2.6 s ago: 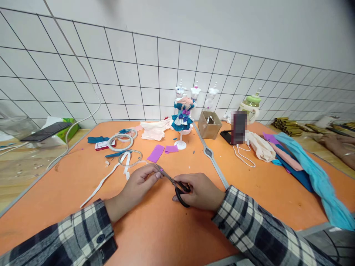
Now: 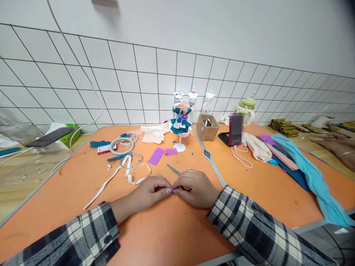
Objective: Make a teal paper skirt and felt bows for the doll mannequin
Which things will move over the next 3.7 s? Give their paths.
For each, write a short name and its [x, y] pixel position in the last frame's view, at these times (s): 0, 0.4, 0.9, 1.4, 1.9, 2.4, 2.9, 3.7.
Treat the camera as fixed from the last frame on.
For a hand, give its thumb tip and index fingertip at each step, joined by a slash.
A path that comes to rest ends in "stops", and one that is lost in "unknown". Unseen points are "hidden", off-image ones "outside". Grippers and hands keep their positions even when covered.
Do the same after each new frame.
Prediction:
small purple felt piece: [172, 190] [165, 173] [169, 182] [170, 171] [167, 178] [169, 184] [164, 172] [160, 167]
left hand: [173, 190]/[172, 197] [170, 179]/[171, 175] [168, 184]/[174, 186] [169, 178]/[172, 169] [170, 183]/[169, 184] [172, 186]/[173, 188] [165, 174]/[165, 176] [161, 169]/[160, 172]
right hand: [174, 191]/[173, 190] [180, 178]/[177, 175] [175, 186]/[175, 184] [174, 175]/[173, 177] [171, 185]/[168, 174] [172, 183]/[172, 183] [185, 181]/[186, 176] [183, 185]/[185, 176]

